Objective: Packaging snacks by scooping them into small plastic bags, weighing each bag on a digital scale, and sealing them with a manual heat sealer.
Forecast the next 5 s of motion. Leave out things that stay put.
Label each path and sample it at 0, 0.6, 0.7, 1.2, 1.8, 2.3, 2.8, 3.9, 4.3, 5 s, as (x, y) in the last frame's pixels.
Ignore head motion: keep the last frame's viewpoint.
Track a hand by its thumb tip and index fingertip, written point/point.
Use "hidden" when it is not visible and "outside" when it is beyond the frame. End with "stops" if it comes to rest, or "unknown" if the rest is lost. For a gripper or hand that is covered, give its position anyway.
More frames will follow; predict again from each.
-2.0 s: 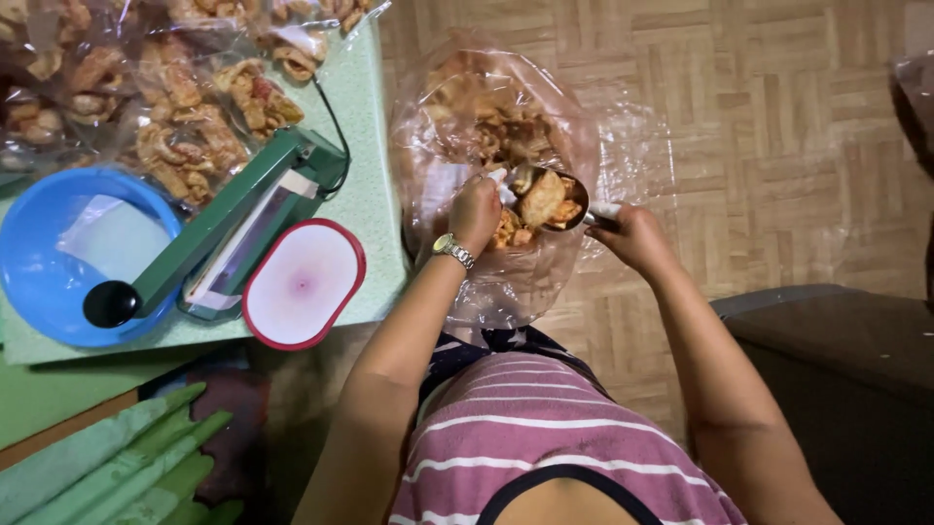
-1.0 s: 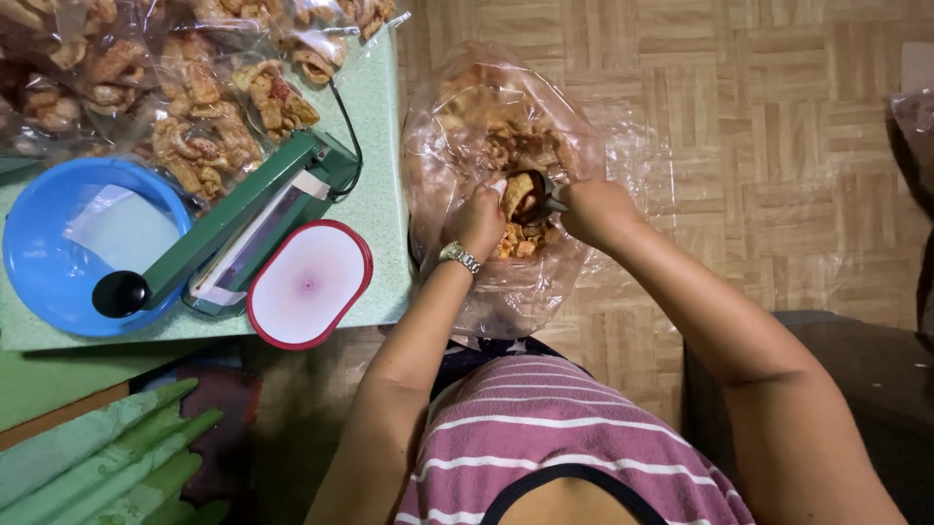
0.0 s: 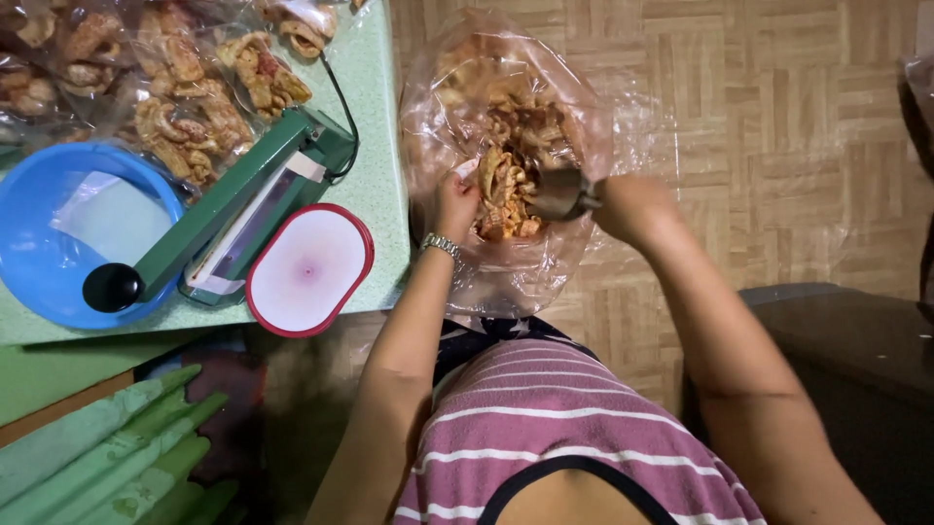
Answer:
metal scoop: (563, 194) (515, 179) (513, 171) hidden hidden hidden hidden (505, 182) stops
small clear plastic bag: (496, 187) (470, 183) (466, 180) (474, 197) (481, 203) (485, 202) (501, 206) (482, 231) (517, 215) (525, 218)
left hand: (481, 192)/(482, 184) (451, 198)/(452, 188) (444, 200)/(442, 180) (455, 206)/(460, 177) (485, 209)/(486, 202) (481, 215)/(481, 194) (498, 219)/(495, 221) (522, 235)/(518, 222) (459, 218)/(417, 188) (484, 230)/(464, 201)
right hand: (597, 216)/(607, 208) (502, 211)/(510, 206) (498, 201)/(509, 186) (486, 203)/(479, 173) (494, 189)/(488, 173) (492, 205)/(491, 180) (490, 208)/(504, 167) (508, 210)/(522, 194) (560, 213)/(576, 171) (583, 213)/(581, 170)

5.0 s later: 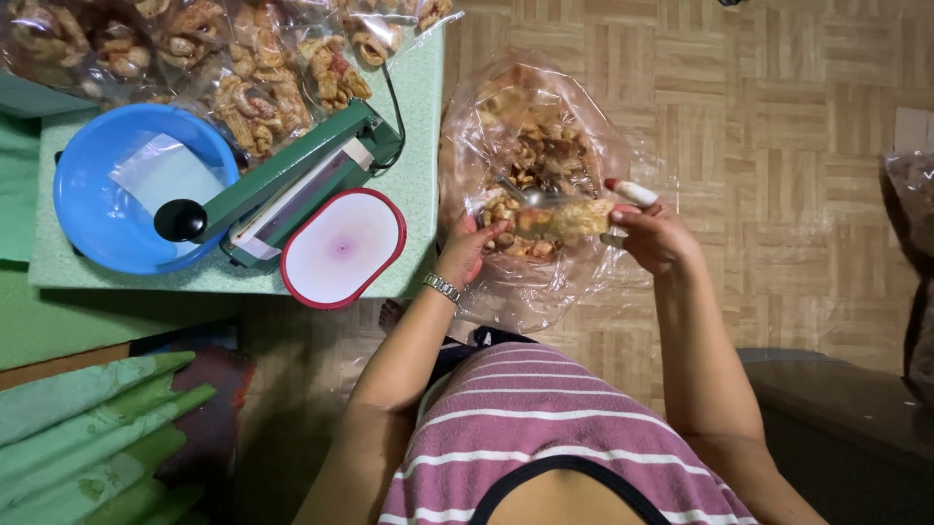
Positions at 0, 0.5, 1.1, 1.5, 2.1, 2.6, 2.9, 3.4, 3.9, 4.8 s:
small clear plastic bag: (552, 220) (541, 227) (516, 223) (458, 255) (329, 234) (296, 234) (303, 252) (297, 254) (255, 269) (296, 233)
left hand: (512, 229)/(495, 202) (519, 223)/(509, 200) (488, 209)/(509, 218) (490, 276)/(447, 215) (351, 263)/(328, 231) (339, 243)/(283, 205) (294, 232)/(268, 210) (301, 228)/(288, 220) (233, 265)/(208, 265) (244, 200)/(241, 187)
right hand: (608, 217)/(608, 181) (570, 228)/(573, 198) (544, 251)/(548, 178) (448, 240)/(435, 214) (378, 211)/(387, 154) (332, 236)/(320, 188) (333, 219)/(318, 184) (323, 230)/(302, 191) (287, 241)/(261, 226) (264, 163)/(273, 156)

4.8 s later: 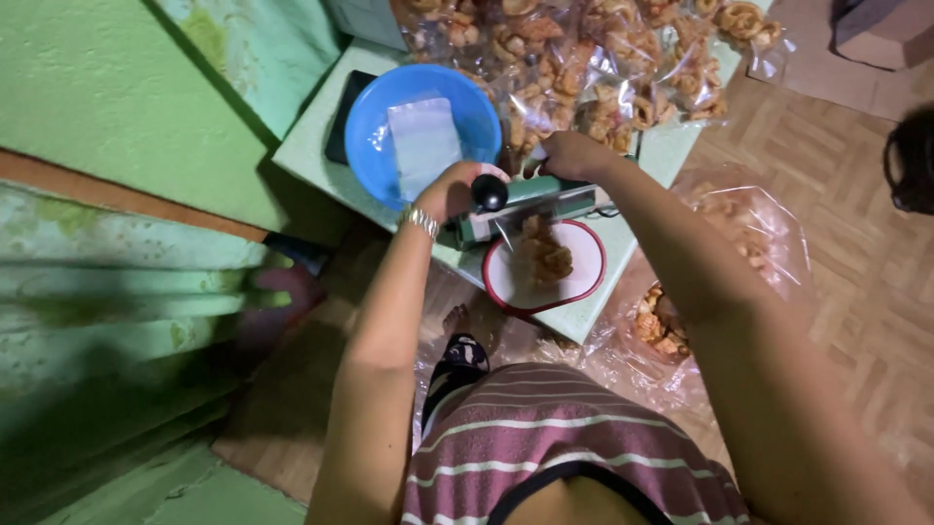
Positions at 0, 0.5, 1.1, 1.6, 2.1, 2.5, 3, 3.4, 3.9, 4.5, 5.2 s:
small clear plastic bag: (541, 245) (542, 237) (540, 238) (541, 235) (540, 238) (542, 244) (599, 230) (538, 91) hidden hidden hidden
small clear plastic bag: hidden hidden hidden hidden hidden hidden hidden (420, 151) (426, 155) (584, 208) (569, 305)
green heat sealer: (536, 201) (542, 200) (545, 192) (549, 194) (547, 194) (552, 191) (543, 193) stops
left hand: (507, 194)/(508, 182) (492, 195)/(506, 172) (496, 141)/(469, 120) (506, 135)/(471, 140) (510, 143)/(481, 161) (540, 132)/(510, 150) (446, 192)/(439, 180) (451, 205)/(453, 206) (435, 161)/(430, 163) (569, 189)/(571, 132) (605, 298)/(606, 286)
right hand: (539, 173)/(541, 169) (537, 170)/(540, 172) (555, 155)/(551, 137) (551, 235)/(559, 236) (542, 243)/(556, 235) (555, 259)/(566, 247) (610, 240)/(612, 222) (543, 88)/(556, 88) (438, 10)/outside (612, 210)/(633, 154) (691, 295)/(716, 281)

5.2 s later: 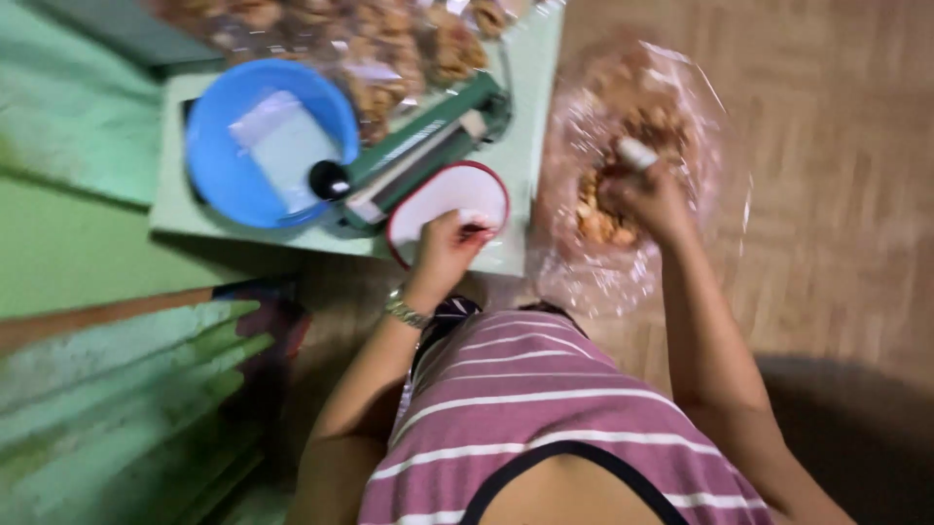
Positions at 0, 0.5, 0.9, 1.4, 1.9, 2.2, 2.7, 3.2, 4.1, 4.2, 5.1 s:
metal scoop: hidden (606, 170) (631, 197) (639, 200) (634, 207) (653, 218) (654, 214) (645, 216) (630, 243) (637, 245) (633, 233)
small clear plastic bag: (470, 251) (494, 290) (500, 299) (515, 309) (524, 311) (536, 300) (540, 297) (534, 301) (562, 293) (562, 292) (592, 274)
left hand: (492, 232)/(487, 221) (516, 272)/(513, 265) (521, 276)/(518, 269) (530, 293)/(523, 285) (543, 293)/(539, 284) (553, 285)/(545, 283) (550, 292)/(536, 290) (543, 301)/(526, 300) (572, 291)/(559, 293) (573, 291)/(560, 292) (601, 269)/(593, 267)
right hand: (588, 189)/(613, 163) (606, 153)/(595, 156) (624, 221)/(653, 191) (658, 221)/(659, 224) (647, 231)/(658, 231) (670, 240)/(678, 236) (661, 228)/(678, 215) (646, 235)/(661, 212) (647, 266)/(653, 269) (654, 271)/(662, 274) (650, 253)/(653, 253)

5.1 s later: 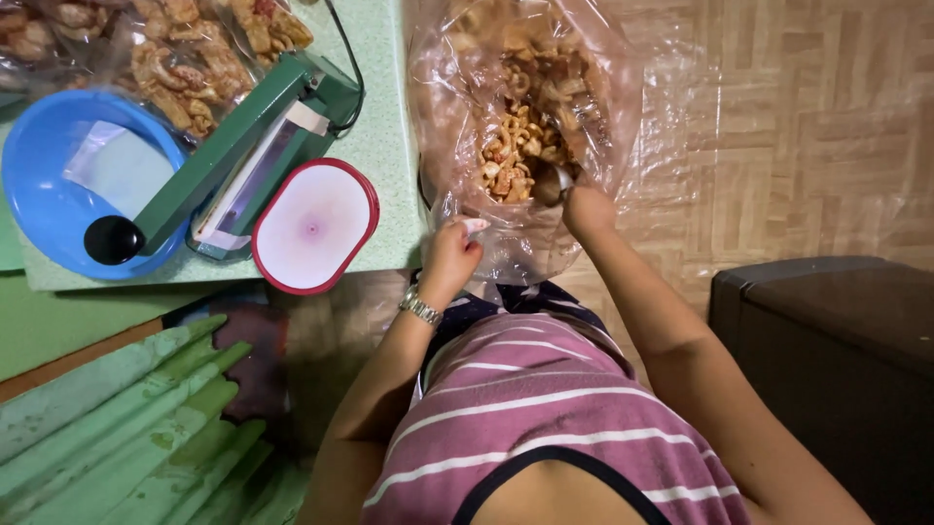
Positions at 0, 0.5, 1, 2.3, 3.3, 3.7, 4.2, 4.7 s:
metal scoop: (552, 182) (553, 204) (542, 204) (545, 209) (526, 196) (531, 194) (526, 164) (523, 156)
left hand: (484, 249)/(476, 248) (469, 254)/(459, 256) (469, 253)/(457, 255) (466, 256)/(454, 259) (464, 255)/(453, 259) (467, 256)/(453, 258) (471, 253)/(456, 257) (476, 249)/(463, 252)
right hand: (566, 205)/(574, 203) (552, 215)/(569, 216) (552, 219)/(562, 222) (553, 223)/(560, 230) (540, 219)/(545, 234) (536, 224)/(539, 242) (523, 191)/(530, 188) (529, 193)/(541, 178)

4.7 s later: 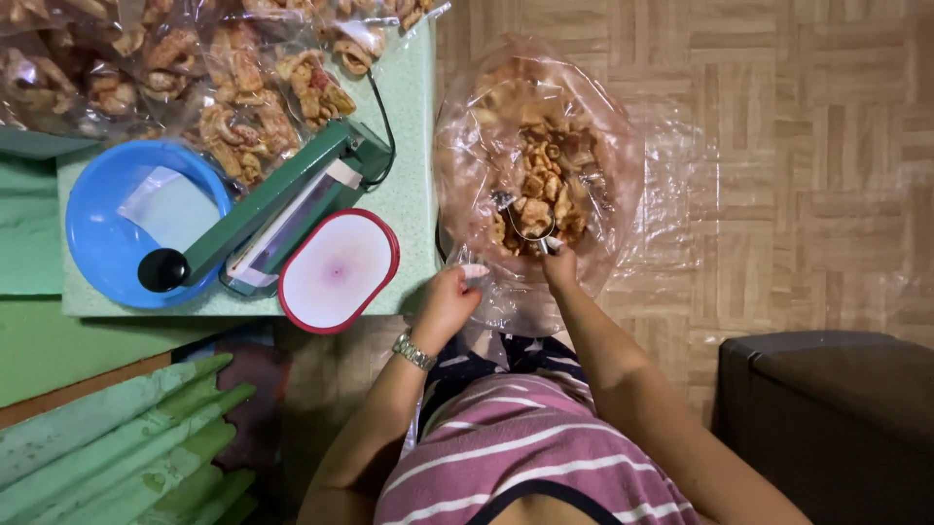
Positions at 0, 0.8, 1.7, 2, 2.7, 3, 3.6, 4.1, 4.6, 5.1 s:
metal scoop: (534, 220) (586, 235) (608, 234) (598, 228) (574, 218) (572, 217) (590, 235) (544, 239) (550, 240) (551, 265)
small clear plastic bag: (489, 299) (518, 243) (564, 237) (559, 234) (550, 222) (546, 223) (530, 222) (523, 216) (523, 209) (538, 223)
left hand: (487, 302)/(476, 305) (515, 242)/(512, 240) (551, 235)/(558, 224) (551, 226)/(557, 217) (533, 227)/(536, 217) (527, 229)/(533, 217) (510, 238)/(506, 231) (515, 247)/(505, 239) (512, 228)/(500, 227) (524, 227)/(518, 220)
right hand: (538, 254)/(550, 241) (594, 269)/(599, 251) (641, 265)/(657, 263) (628, 255)/(642, 252) (602, 240)/(612, 228) (602, 239)/(609, 226) (620, 262)/(641, 262) (563, 247)/(577, 246) (568, 275)/(559, 261) (538, 239)/(544, 204)

